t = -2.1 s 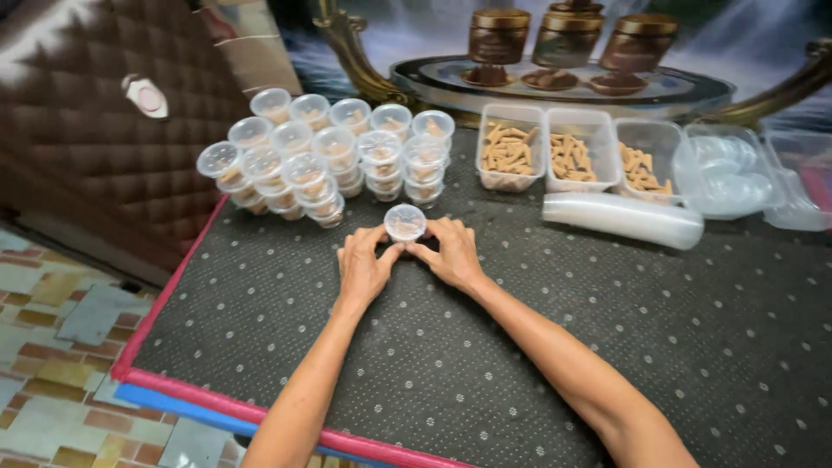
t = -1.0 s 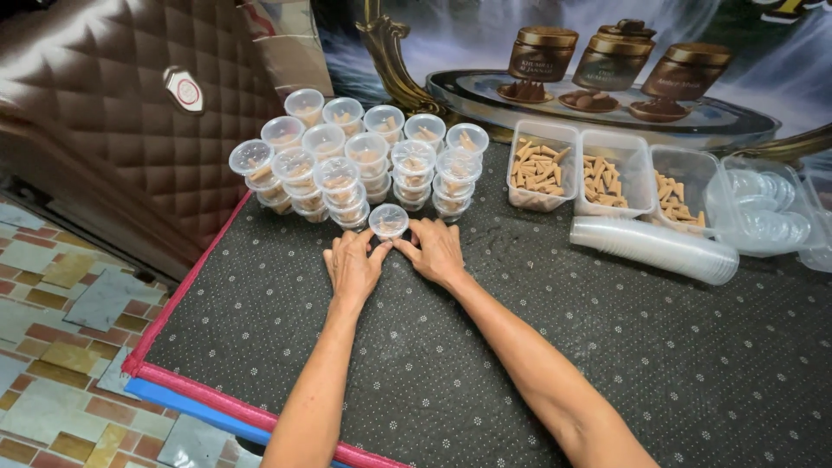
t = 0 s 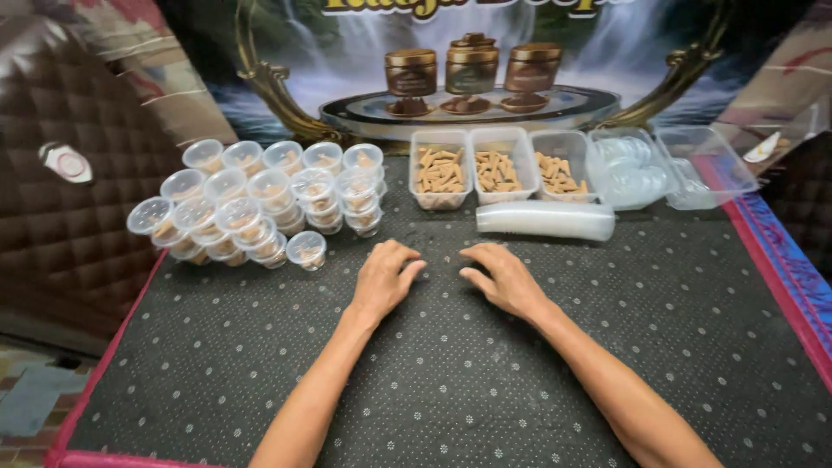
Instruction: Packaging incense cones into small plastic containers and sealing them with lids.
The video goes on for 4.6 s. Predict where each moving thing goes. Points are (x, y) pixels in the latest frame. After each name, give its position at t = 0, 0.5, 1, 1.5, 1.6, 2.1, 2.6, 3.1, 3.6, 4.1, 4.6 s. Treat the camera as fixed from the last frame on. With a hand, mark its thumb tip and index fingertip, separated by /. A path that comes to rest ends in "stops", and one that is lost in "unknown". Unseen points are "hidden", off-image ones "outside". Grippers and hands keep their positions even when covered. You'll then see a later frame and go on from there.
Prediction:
small clear plastic cup: hidden hidden hidden hidden hidden (476, 216) (473, 217) (453, 230) (466, 245) stops
left hand: (422, 264)/(416, 259) (452, 262)/(447, 252) (451, 262)/(448, 253) (451, 262)/(447, 253) (451, 263)/(447, 254) (469, 242)/(463, 207) (470, 233)/(466, 207) (448, 246)/(437, 221) (460, 269)/(454, 228) stops
right hand: (463, 272)/(460, 255) (469, 270)/(470, 253) (470, 271)/(470, 254) (470, 272)/(470, 254) (471, 271)/(470, 255) (480, 251)/(493, 216) (477, 254)/(492, 216) (476, 253)/(482, 220) (469, 259)/(479, 222) stops

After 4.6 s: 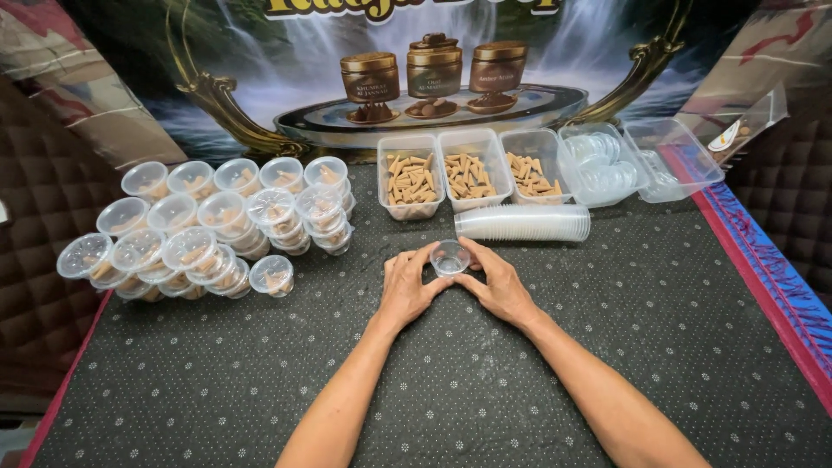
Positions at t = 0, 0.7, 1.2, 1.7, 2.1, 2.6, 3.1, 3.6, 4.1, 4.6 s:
tan incense cone: hidden hidden hidden (484, 217) (449, 250) (442, 257) stops
right hand: (454, 278)/(460, 236) (528, 166)/(528, 152) (520, 175)/(524, 166) (485, 220)/(483, 210) (454, 251)/(453, 241) (460, 271)/(460, 236) (456, 274)/(460, 241) (455, 274)/(460, 241) (524, 177)/(525, 159) (523, 180)/(521, 175)

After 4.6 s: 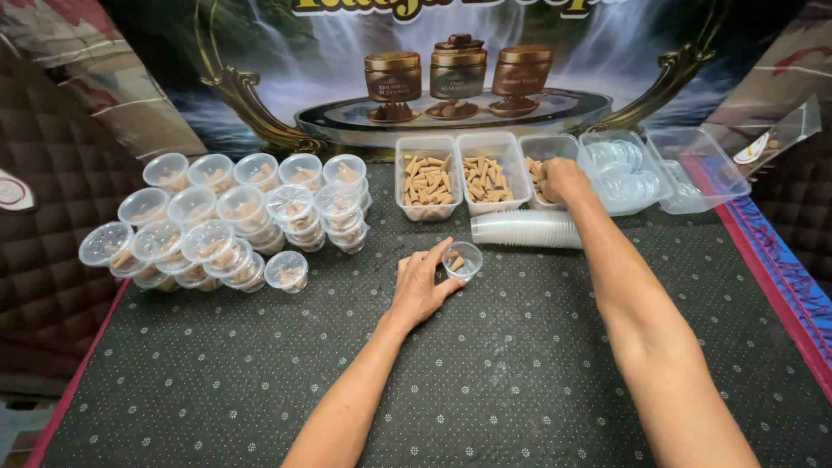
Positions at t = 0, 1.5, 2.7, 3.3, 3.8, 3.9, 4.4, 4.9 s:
right hand: (542, 185)/(540, 180) (550, 178)/(546, 176) (544, 185)/(540, 179) (468, 259)/(467, 247) (473, 282)/(472, 245) (469, 280)/(471, 249) (468, 283)/(470, 259) (475, 281)/(471, 260)

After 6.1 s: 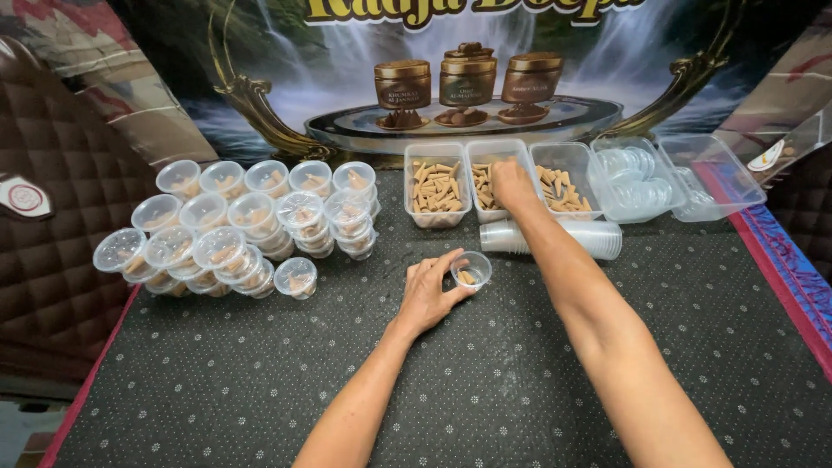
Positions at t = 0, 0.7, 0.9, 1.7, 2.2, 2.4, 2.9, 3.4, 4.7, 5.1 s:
small clear plastic cup: (471, 270) (469, 270) (469, 268) (468, 272) (467, 271) (465, 272) (465, 271) (434, 256) (443, 261) (456, 270)
tan incense cone: hidden hidden hidden hidden hidden hidden hidden hidden (465, 216) (457, 266)
left hand: (474, 293)/(462, 251) (472, 292)/(464, 255) (471, 292)/(463, 256) (472, 291)/(463, 256) (459, 292)/(455, 248) (474, 298)/(458, 249) (474, 297)/(458, 252) (443, 276)/(423, 240) (446, 281)/(436, 247) (461, 290)/(451, 255)
right hand: (498, 186)/(498, 184) (495, 183)/(496, 180) (498, 186)/(499, 186) (473, 265)/(468, 261) (480, 288)/(477, 260) (476, 290)/(477, 266) (477, 289)/(476, 266) (451, 195)/(446, 183) (464, 224)/(466, 218) (464, 267)/(459, 259)

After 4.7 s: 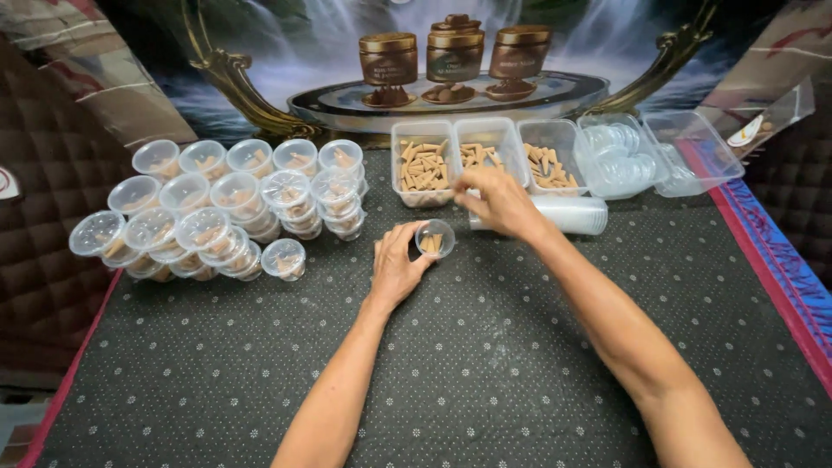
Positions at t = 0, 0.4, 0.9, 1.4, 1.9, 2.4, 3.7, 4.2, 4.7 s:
small clear plastic cup: (434, 239) (448, 248) (459, 246) stops
tan incense cone: (456, 194) (449, 244) (459, 248) stops
left hand: (438, 259)/(427, 225) (453, 267)/(442, 233) (456, 265)/(449, 230) (463, 270)/(451, 229) stops
right hand: (456, 202)/(457, 195) (456, 244)/(450, 236) (474, 266)/(474, 230) (468, 266)/(472, 239) (468, 266)/(471, 240) (590, 175)/(595, 167) (629, 161)/(635, 161) (623, 165)/(626, 159) (625, 166)/(623, 158)

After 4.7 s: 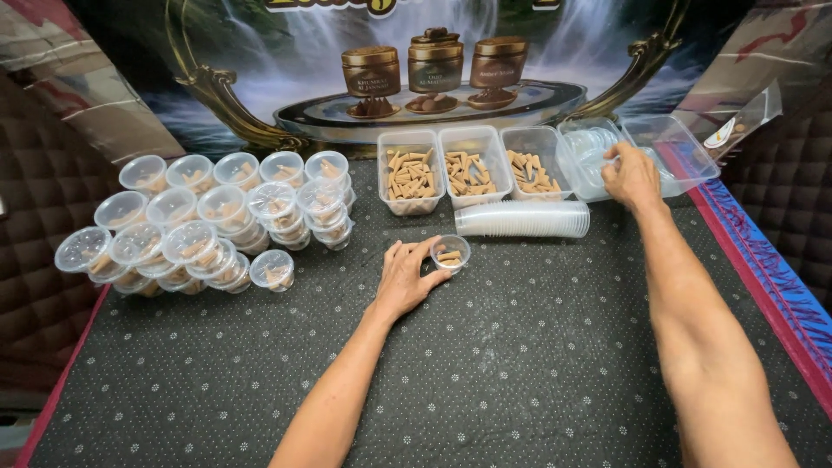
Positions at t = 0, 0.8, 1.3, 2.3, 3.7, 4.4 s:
clear round plastic lid: hidden hidden hidden (606, 167) (461, 248) (458, 262)
left hand: (449, 276)/(436, 240) (448, 278)/(435, 241) (447, 278)/(435, 240) (447, 277)/(435, 241) (452, 255)/(450, 244) (455, 256)/(451, 253)
right hand: (607, 169)/(605, 161) (605, 166)/(609, 160) (602, 166)/(606, 160) (611, 163)/(610, 156) (462, 257)/(466, 224) (473, 262)/(471, 254)

